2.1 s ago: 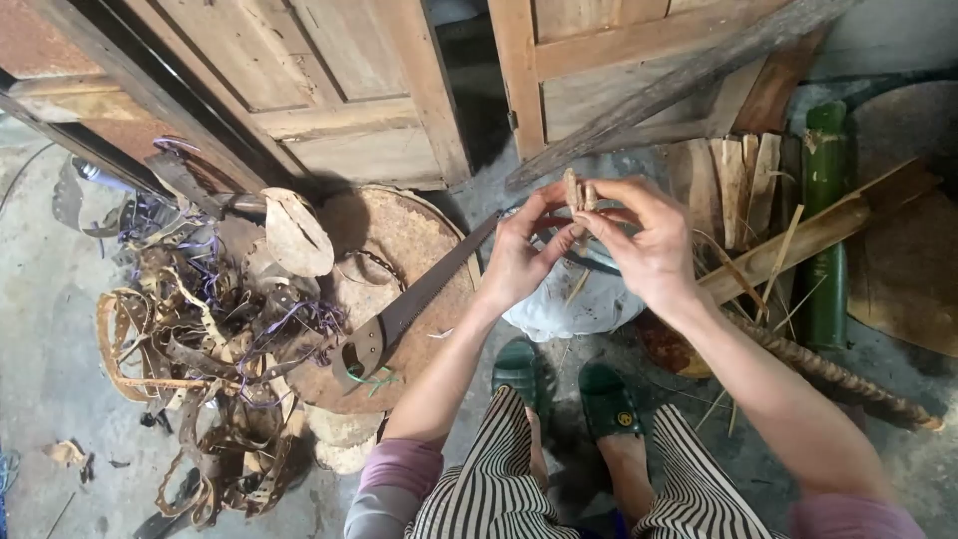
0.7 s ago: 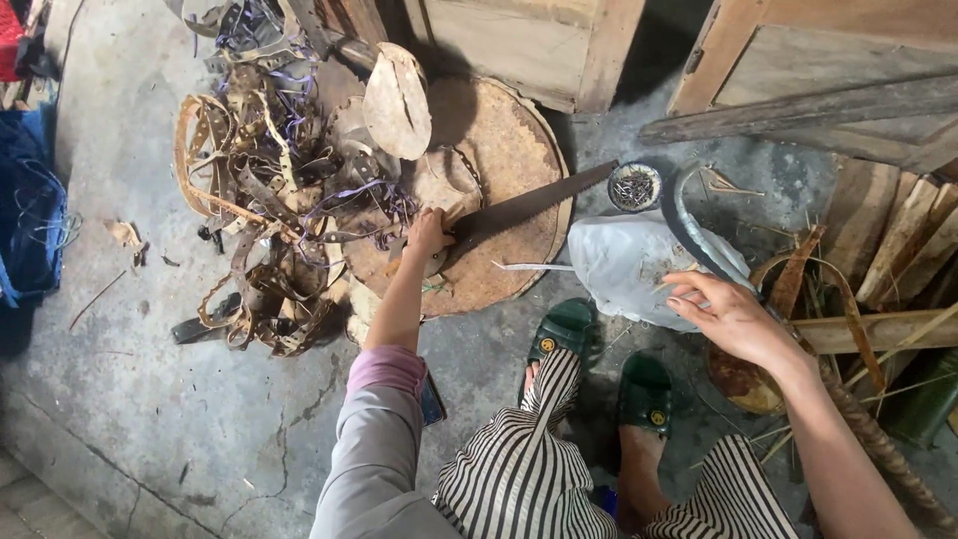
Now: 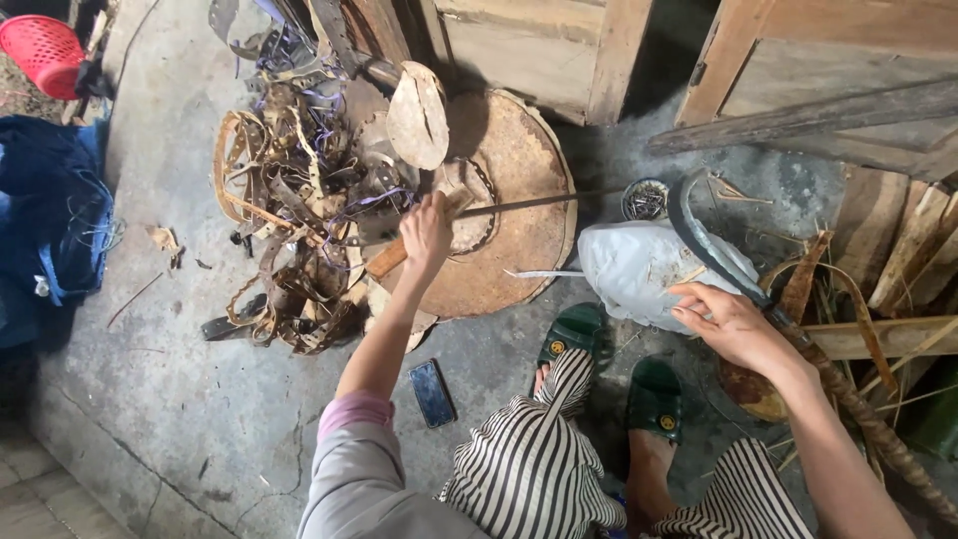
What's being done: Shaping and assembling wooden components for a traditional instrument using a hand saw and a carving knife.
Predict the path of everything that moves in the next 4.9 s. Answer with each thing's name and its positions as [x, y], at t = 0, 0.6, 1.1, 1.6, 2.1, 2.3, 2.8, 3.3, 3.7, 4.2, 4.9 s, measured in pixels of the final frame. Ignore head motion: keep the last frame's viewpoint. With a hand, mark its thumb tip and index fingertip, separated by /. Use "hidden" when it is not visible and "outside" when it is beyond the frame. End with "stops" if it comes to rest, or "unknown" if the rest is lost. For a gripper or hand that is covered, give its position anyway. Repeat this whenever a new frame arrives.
hand saw with wooden handle: [486, 211] [547, 109] [697, 157] [702, 165] [750, 163] [701, 157] [748, 198] [897, 250] [755, 317] [703, 284] [709, 284]
short flat piece of split wood: [412, 240] [478, 179] [622, 232] [636, 217] [683, 232] [672, 236] [645, 240] [616, 250] [645, 227] [606, 250] [614, 234]
left hand: [442, 209]/[438, 203] [537, 189]/[511, 177] [686, 198]/[640, 212] [686, 227]/[660, 222] [728, 255]/[699, 247] [719, 244]/[695, 238] [687, 260]/[675, 242] [669, 242]/[650, 247] [655, 243]/[638, 218] [647, 253]/[647, 216] [610, 267]/[603, 250]
right hand: [679, 316]/[674, 295] [657, 281]/[665, 238] [683, 272]/[809, 224] [668, 287]/[734, 230] [654, 290]/[761, 241] [679, 275]/[760, 242] [705, 329]/[730, 296] [836, 358]/[854, 342] [741, 372]/[762, 343] [720, 379]/[736, 354] [722, 378]/[747, 354]

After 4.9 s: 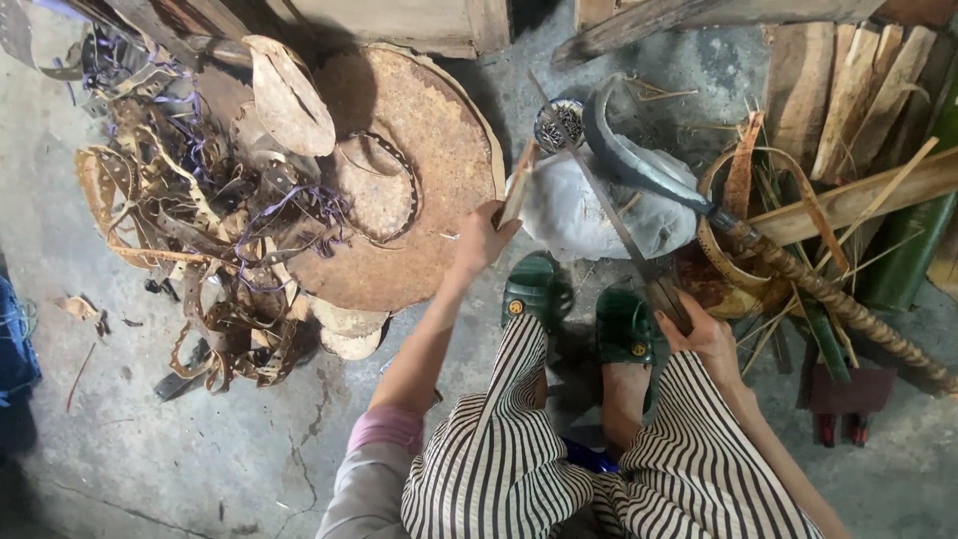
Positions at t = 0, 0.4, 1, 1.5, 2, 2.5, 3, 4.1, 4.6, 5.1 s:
hand saw with wooden handle: [617, 225] [583, 206] [585, 209] [594, 237] [585, 227] [589, 219] [582, 217] [580, 215] [579, 203] [629, 213]
short flat piece of split wood: [516, 189] [532, 233] [556, 198] [553, 209] [551, 210] [547, 206] [556, 201] [557, 213] [566, 210] [556, 218]
left hand: [523, 226]/[511, 208] [527, 248]/[534, 226] [538, 188]/[543, 185] [528, 214]/[535, 206] [520, 215]/[523, 207] [515, 201]/[522, 201] [528, 204]/[530, 197] [528, 210]/[531, 204] [542, 217]/[545, 211] [515, 223]/[518, 220]
right hand: [655, 315]/[676, 280] [659, 309]/[661, 266] [636, 315]/[650, 275] [656, 346]/[662, 300] [654, 338]/[658, 295] [648, 324]/[655, 284] [637, 324]/[644, 288] [641, 314]/[644, 274] [631, 296]/[632, 258] [656, 310]/[670, 274]

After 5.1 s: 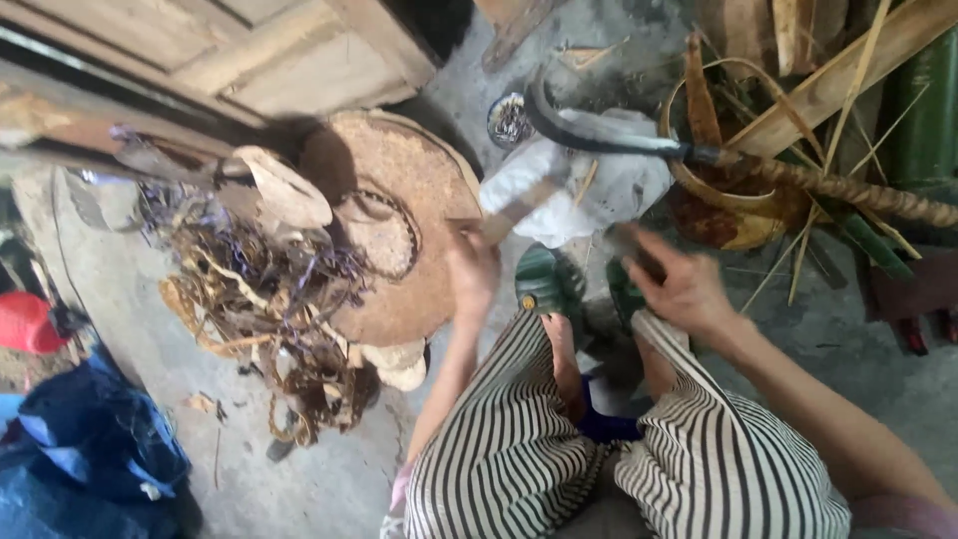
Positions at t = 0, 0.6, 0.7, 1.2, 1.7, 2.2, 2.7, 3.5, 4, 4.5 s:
hand saw with wooden handle: [576, 187] [539, 155] [513, 165] [455, 191] [458, 206] [480, 206] [404, 254] [411, 260] [416, 247] [416, 247]
short flat piece of split wood: [512, 213] [489, 180] [498, 194] [506, 189] [511, 174] [423, 201] [363, 238] [414, 233] [462, 204] [527, 165]
curved billhook knife with long handle: [733, 160] [733, 160] [733, 160] [733, 160] [733, 160] [733, 160] [733, 160] [733, 160] [740, 172] [774, 164]
left hand: [475, 228]/[480, 225] [506, 247]/[501, 218] [524, 242]/[496, 196] [521, 198]/[514, 177] [530, 183]/[506, 158] [426, 187]/[401, 179] [324, 251]/[319, 240] [368, 243]/[356, 209] [480, 221]/[446, 185] [544, 177]/[521, 146]
right hand: [631, 270]/[635, 232] [636, 265]/[635, 222] [622, 266]/[618, 223] [591, 276]/[596, 240] [584, 280]/[594, 240] [590, 265]/[597, 223] [483, 283]/[486, 277] [508, 327]/[494, 293] [734, 196]/[741, 148] [746, 166]/[756, 134]

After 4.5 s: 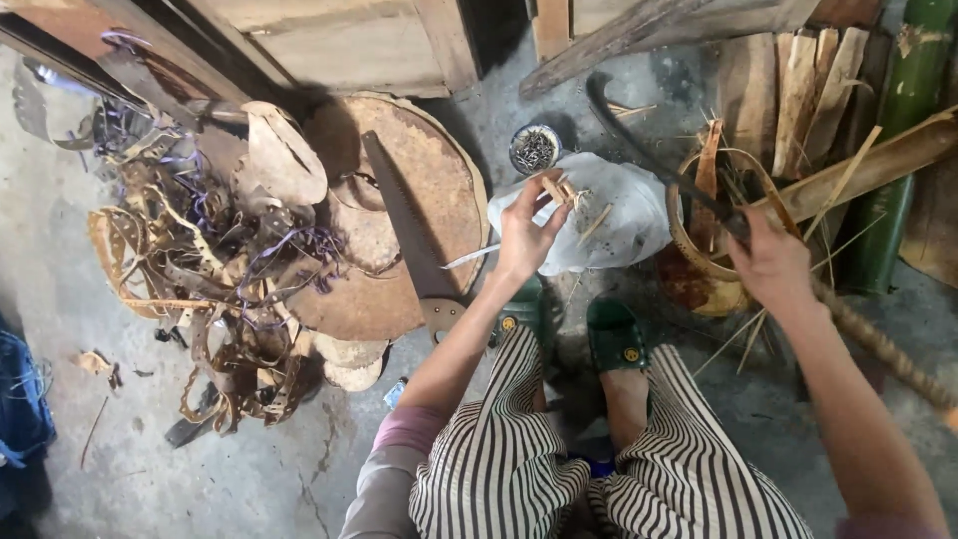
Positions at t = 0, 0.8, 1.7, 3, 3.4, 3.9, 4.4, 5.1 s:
short flat piece of split wood: [558, 192] [552, 174] [563, 169] [566, 171] [565, 170] [558, 170] [558, 176] [551, 176]
curved billhook knife with long handle: [756, 244] [639, 307] [643, 307] [643, 308] [645, 304] [639, 307] [641, 298] [679, 318]
left hand: [571, 206]/[558, 172] [566, 198]/[549, 162] [569, 191]/[553, 158] [573, 196]/[561, 166] [574, 198]/[559, 167] [576, 198]/[556, 171] [576, 200]/[554, 172] [550, 206]/[541, 183]
right hand: [730, 241]/[743, 216] [621, 303]/[642, 283] [623, 305]/[648, 285] [628, 304]/[650, 285] [634, 299]/[655, 272] [625, 302]/[645, 285] [626, 295]/[647, 281] [655, 310]/[668, 298]

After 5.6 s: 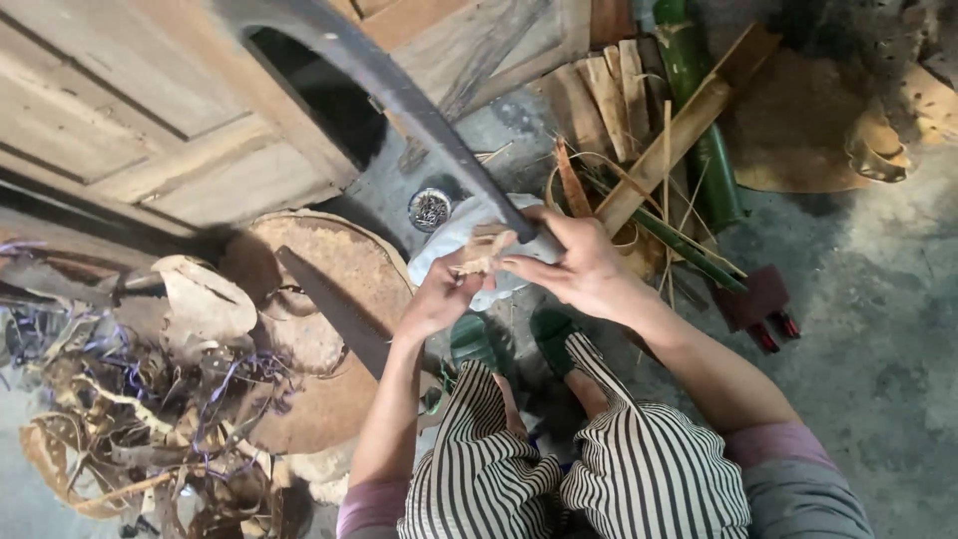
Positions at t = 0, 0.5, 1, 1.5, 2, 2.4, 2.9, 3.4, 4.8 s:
short flat piece of split wood: [482, 255] [468, 257] [470, 268] [478, 252] [462, 228] [475, 228] [460, 209] [463, 219] [473, 221]
curved billhook knife with long handle: [551, 247] [556, 229] [545, 216] [580, 279] [579, 288] [578, 294] [576, 302] [578, 288] [571, 277]
left hand: [478, 281]/[497, 268] [472, 247]/[478, 226] [470, 300]/[463, 235] [480, 260]/[470, 243] [453, 254]/[445, 223] [462, 235]/[470, 227] [481, 213]/[464, 205] [464, 231]/[447, 211] [472, 240]/[449, 225]
right hand: [504, 260]/[508, 232] [514, 226]/[511, 204] [513, 218]/[511, 208] [567, 285]/[572, 271] [570, 289]/[581, 280] [568, 295]/[582, 286] [565, 308]/[575, 292] [561, 292]/[579, 284] [560, 276]/[573, 267]

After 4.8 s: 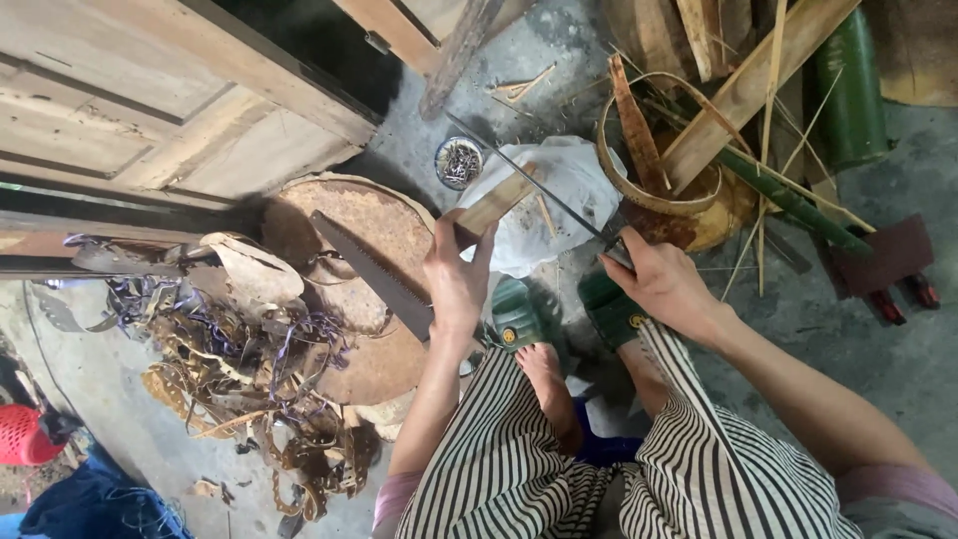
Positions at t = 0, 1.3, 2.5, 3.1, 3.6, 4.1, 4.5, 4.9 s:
left hand: [494, 228]/[466, 212] [508, 237]/[479, 222] [504, 220]/[474, 203] [502, 222]/[473, 209] [499, 211]/[464, 201] [504, 215]/[478, 197] [496, 204]/[467, 198] [497, 219]/[468, 216]
right hand: [608, 256]/[627, 240] [608, 267]/[631, 255] [597, 264]/[607, 291] [603, 250]/[629, 243] [597, 252]/[622, 237] [606, 257]/[621, 242] [597, 265]/[621, 246] [584, 267]/[614, 264]

